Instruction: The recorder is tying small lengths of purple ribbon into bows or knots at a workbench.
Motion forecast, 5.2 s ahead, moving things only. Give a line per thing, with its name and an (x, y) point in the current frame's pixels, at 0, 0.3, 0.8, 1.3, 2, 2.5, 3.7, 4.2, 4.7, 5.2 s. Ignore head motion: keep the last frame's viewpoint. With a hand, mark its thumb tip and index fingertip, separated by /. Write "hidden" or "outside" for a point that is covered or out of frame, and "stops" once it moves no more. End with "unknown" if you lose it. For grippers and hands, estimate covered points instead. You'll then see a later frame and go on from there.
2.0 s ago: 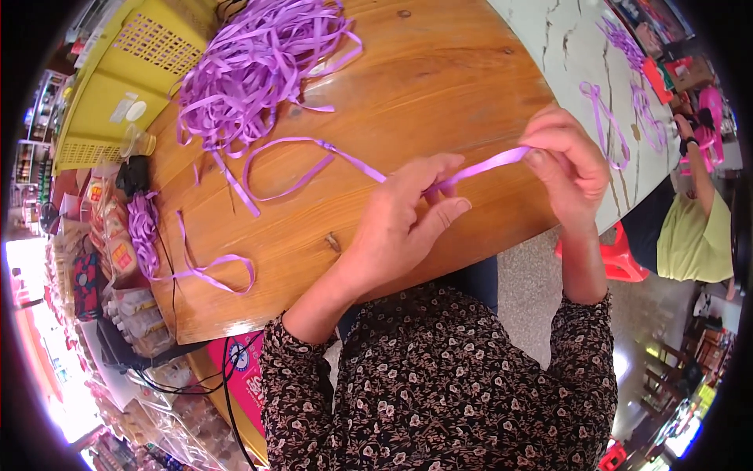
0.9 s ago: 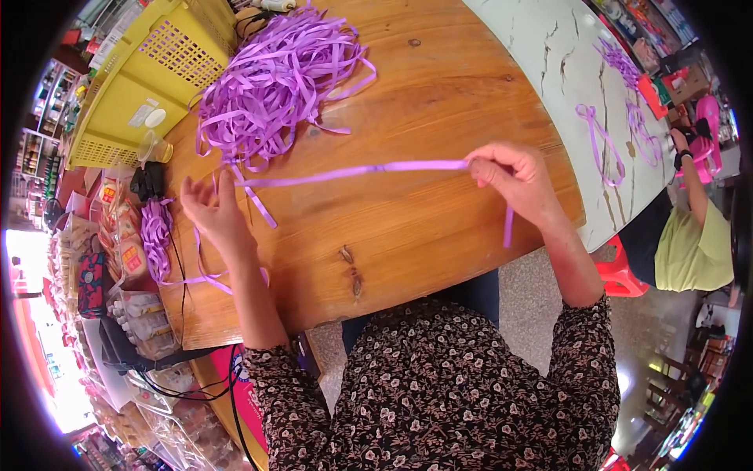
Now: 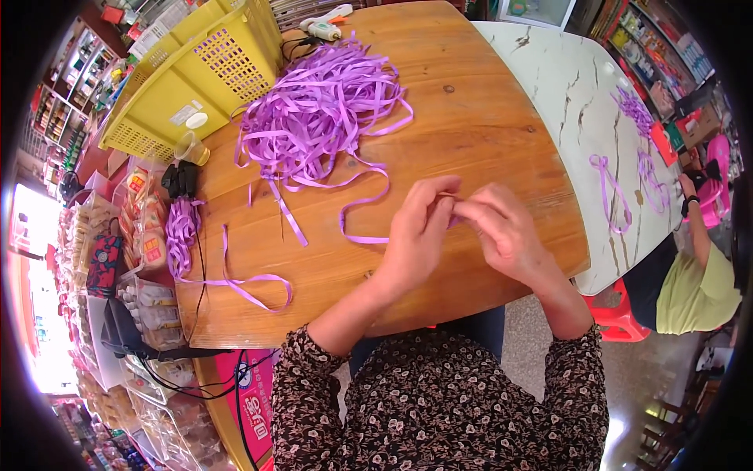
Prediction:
purple ribbon strip: (374, 240) (370, 250) (445, 228) (420, 216) (439, 205) (441, 210) (435, 199) (440, 208) (434, 213) (434, 217)
left hand: (457, 203)/(454, 179) (461, 205)/(469, 205) (446, 200)/(457, 195) (441, 209)/(446, 199) (433, 210)/(437, 207) (434, 208)/(434, 204) (432, 206)/(435, 200) (435, 213)/(440, 209) stops
right hand: (467, 220)/(456, 211) (481, 210)/(479, 200) (468, 208)/(462, 195) (468, 205)/(464, 192) (457, 205)/(448, 186) (458, 215)/(453, 208) (445, 210)/(442, 194) (448, 220)/(437, 199) (454, 216)/(440, 196) (455, 217)/(432, 197)

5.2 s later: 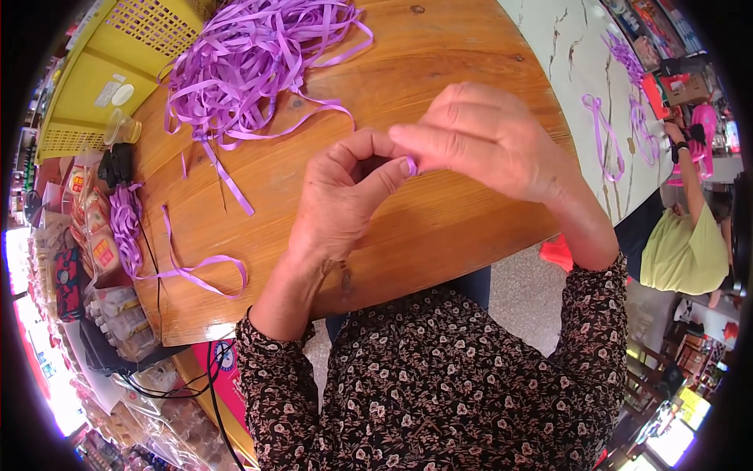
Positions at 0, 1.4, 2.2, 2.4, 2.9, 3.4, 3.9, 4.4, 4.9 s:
purple ribbon strip: (411, 166) (397, 136) (395, 141) (398, 141) (394, 138) (398, 138) (409, 153) (393, 134) (394, 144)
left hand: (409, 160)/(411, 153) (389, 135)/(392, 133) (389, 141)/(395, 138) (389, 141)/(396, 135) (384, 141)/(388, 136) (388, 140)/(393, 132) (405, 153)/(411, 149) (390, 140)/(394, 133) (385, 148)/(386, 137)
right hand: (440, 165)/(408, 140) (418, 147)/(413, 134) (413, 155)/(409, 133) (413, 156)/(415, 143) (416, 152)/(418, 143) (418, 153)/(423, 146) (423, 143)/(425, 138) (418, 150)/(418, 135) (418, 152)/(422, 147)

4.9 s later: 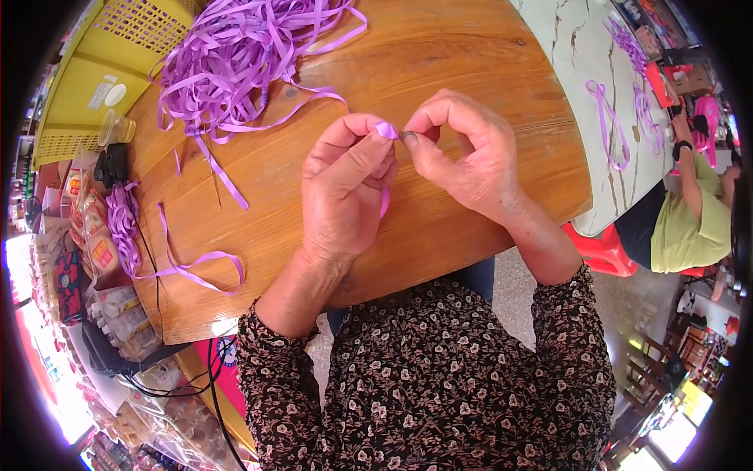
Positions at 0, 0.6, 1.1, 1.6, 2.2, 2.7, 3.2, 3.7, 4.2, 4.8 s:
purple ribbon strip: (387, 131) (399, 134) (383, 135) (409, 143) (402, 137) (400, 133) (408, 141) (406, 140) (411, 151) (400, 138)
left hand: (378, 136)/(378, 125) (395, 132)/(396, 127) (397, 133)/(390, 127) (394, 140)/(401, 134) (388, 143)/(402, 133) (382, 132)/(387, 126) (396, 144)/(402, 135) (394, 145)/(398, 133) (400, 157)/(406, 147) (382, 139)/(386, 134)
right hand: (414, 139)/(417, 134) (413, 125)/(414, 118) (411, 133)/(413, 125) (424, 136)/(421, 135) (415, 137)/(414, 121) (426, 140)/(426, 122) (419, 139)/(422, 134) (427, 137)/(424, 125) (423, 155)/(422, 144) (434, 144)/(436, 126)

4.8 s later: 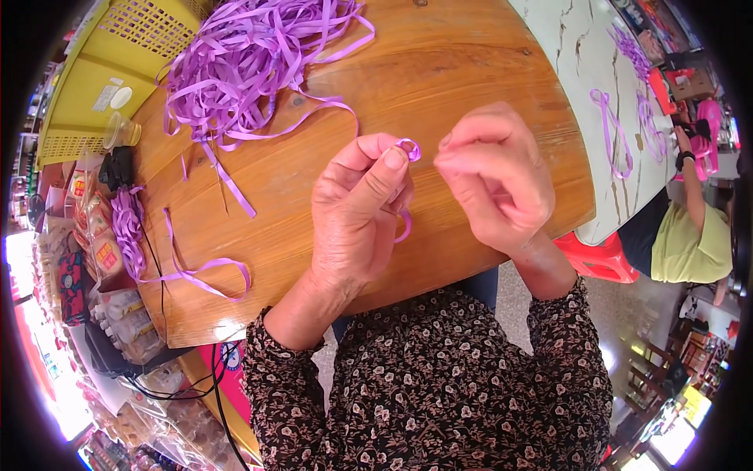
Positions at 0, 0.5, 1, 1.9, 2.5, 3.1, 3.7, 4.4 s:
purple ribbon strip: (409, 151) (408, 150) (432, 161) (420, 147) (420, 159) (387, 128) (361, 181) (360, 181)
left hand: (392, 152)/(396, 146) (399, 158)/(404, 150) (419, 163)/(425, 157) (407, 157)/(403, 146) (406, 159)/(404, 157) (388, 152)/(383, 117) (347, 192)/(358, 160) (351, 191)/(346, 179)
right hand: (444, 157)/(446, 140) (423, 167)/(424, 143) (441, 163)/(450, 152) (480, 119)/(477, 83) (451, 160)/(453, 142) (483, 98)/(477, 76) (373, 209)/(374, 186) (365, 202)/(363, 180)

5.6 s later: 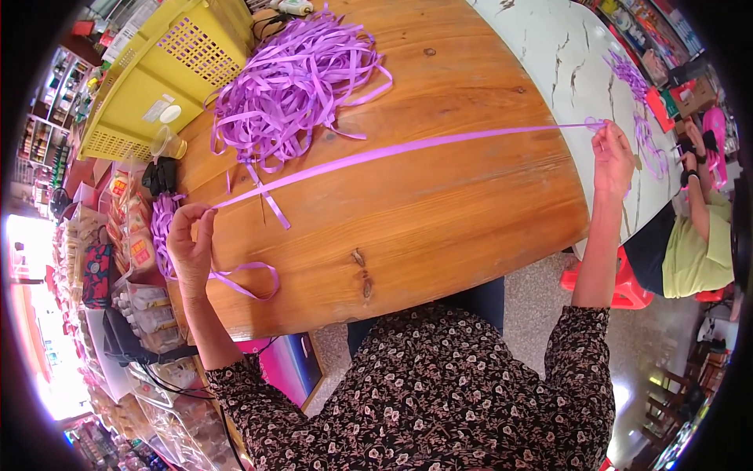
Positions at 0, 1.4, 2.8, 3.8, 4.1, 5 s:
purple ribbon strip: (394, 150) (372, 212) (384, 208) (390, 208) (418, 234) (398, 204)
left hand: (208, 214)/(209, 211) (336, 206)/(333, 186) (354, 189)/(362, 163) (307, 185)/(305, 167) (342, 204)/(339, 179) (384, 205)/(384, 185)
right hand: (609, 127)/(604, 120) (399, 188)/(388, 161) (385, 183)/(381, 151) (431, 184)/(426, 173) (443, 179)/(441, 168) (410, 209)/(402, 190)

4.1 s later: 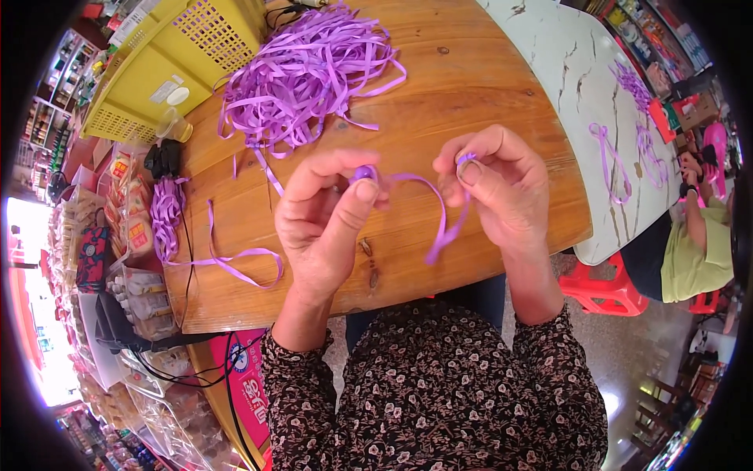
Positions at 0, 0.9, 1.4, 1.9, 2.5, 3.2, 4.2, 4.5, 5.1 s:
purple ribbon strip: (440, 218) (419, 189) (411, 185) (418, 190) (416, 195) (418, 201) (421, 184) (431, 184) (452, 185)
left hand: (367, 184)/(366, 158) (405, 189)/(406, 170) (402, 201)/(403, 185) (405, 206)/(400, 188) (409, 211)/(407, 194) (412, 215)/(411, 203) (414, 197)/(414, 190) (411, 193)/(413, 188) (430, 189)/(441, 182)
right hand: (466, 166)/(464, 156) (429, 196)/(425, 175) (441, 198)/(427, 171) (439, 205)/(439, 190) (431, 204)/(432, 191) (430, 211)/(434, 195) (430, 199)/(427, 169) (441, 204)/(438, 153) (461, 196)/(461, 170)

